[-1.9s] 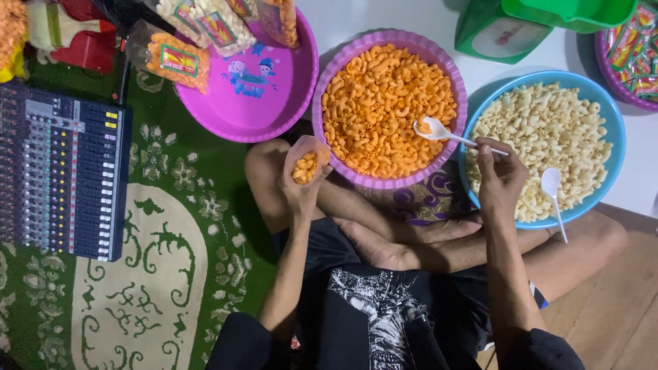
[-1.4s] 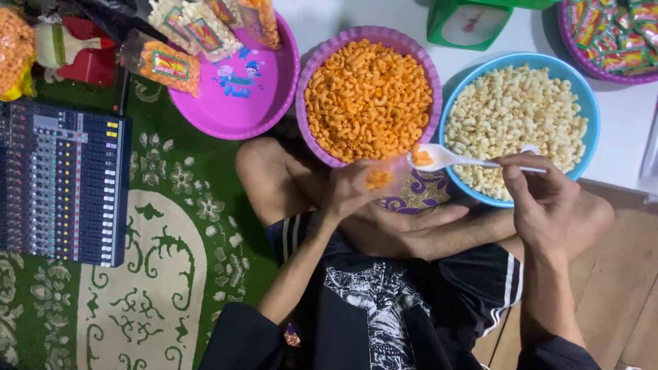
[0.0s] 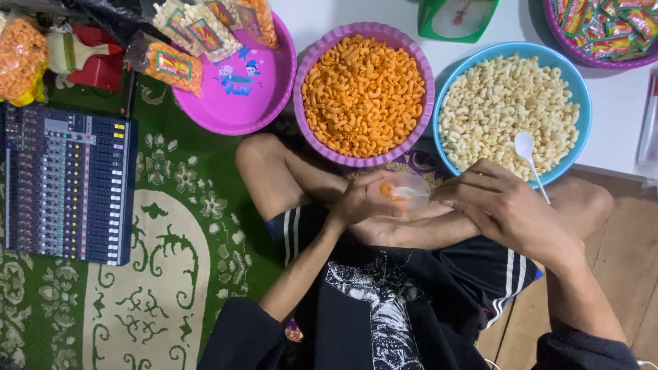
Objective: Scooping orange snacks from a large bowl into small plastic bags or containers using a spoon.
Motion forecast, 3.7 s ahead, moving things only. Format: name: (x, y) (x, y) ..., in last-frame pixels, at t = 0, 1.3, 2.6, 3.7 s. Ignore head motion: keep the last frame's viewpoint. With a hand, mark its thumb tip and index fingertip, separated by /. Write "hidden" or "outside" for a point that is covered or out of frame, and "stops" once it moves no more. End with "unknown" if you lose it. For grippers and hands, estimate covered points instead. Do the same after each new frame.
clear plastic bag of orange snacks: (399, 192) (393, 194) (275, 151) (394, 182)
white plastic spoon: (424, 193) (422, 184) (418, 121) (427, 183)
left hand: (401, 215)/(405, 183) (395, 208)/(387, 182) (309, 152)/(280, 144) (399, 207)/(394, 179)
right hand: (460, 209)/(444, 196) (460, 196)/(449, 186) (441, 124)/(433, 121) (462, 201)/(457, 196)

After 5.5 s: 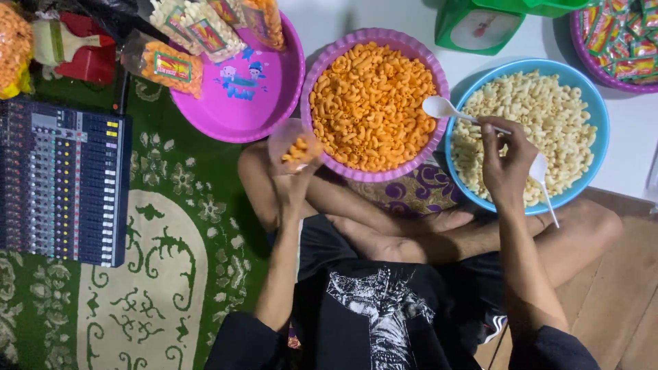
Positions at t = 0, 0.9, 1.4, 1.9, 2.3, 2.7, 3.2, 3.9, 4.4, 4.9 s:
clear plastic bag of orange snacks: (295, 147) (285, 149) (292, 154) (295, 153) (300, 156) (361, 167) (399, 195) (392, 197) (395, 194) (382, 195)
white plastic spoon: (459, 114) (434, 111) (436, 110) (418, 107) (427, 113) (448, 149) (427, 203) (426, 197) (420, 206) (435, 207)
left hand: (319, 161)/(293, 140) (324, 155)/(288, 132) (287, 171)/(288, 142) (321, 164)/(296, 137) (332, 173)/(301, 140) (367, 188)/(355, 155) (398, 219)/(394, 183) (398, 223)/(396, 187) (368, 193)/(383, 176) (362, 200)/(382, 176)
right hand: (483, 127)/(482, 121) (461, 115)/(454, 111) (460, 117)/(454, 113) (440, 108)/(434, 105) (457, 114)/(451, 111) (490, 152)/(489, 145) (463, 226)/(444, 205) (462, 216)/(444, 201) (460, 245)/(442, 225) (481, 236)/(477, 228)

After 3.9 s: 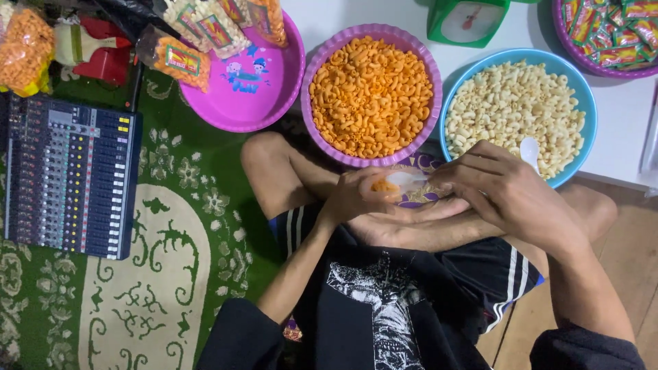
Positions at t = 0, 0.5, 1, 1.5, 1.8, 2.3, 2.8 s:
clear plastic bag of orange snacks: (391, 186) (393, 185) (381, 186) (391, 194) (382, 191) (385, 194) (386, 200)
white plastic spoon: (423, 179) (417, 188) (431, 187) (463, 177) (481, 171) (485, 184) (476, 177)
left hand: (397, 211)/(394, 176) (367, 185)/(382, 167) (362, 192)/(381, 166) (382, 183)/(383, 175) (382, 199)/(382, 172) (390, 203)/(386, 181) (391, 207)/(389, 189)
right hand: (457, 195)/(440, 182) (456, 224)/(439, 205) (475, 211)/(472, 204) (420, 189)/(430, 163) (404, 186)/(422, 182) (424, 226)/(422, 207) (416, 212)/(422, 217)

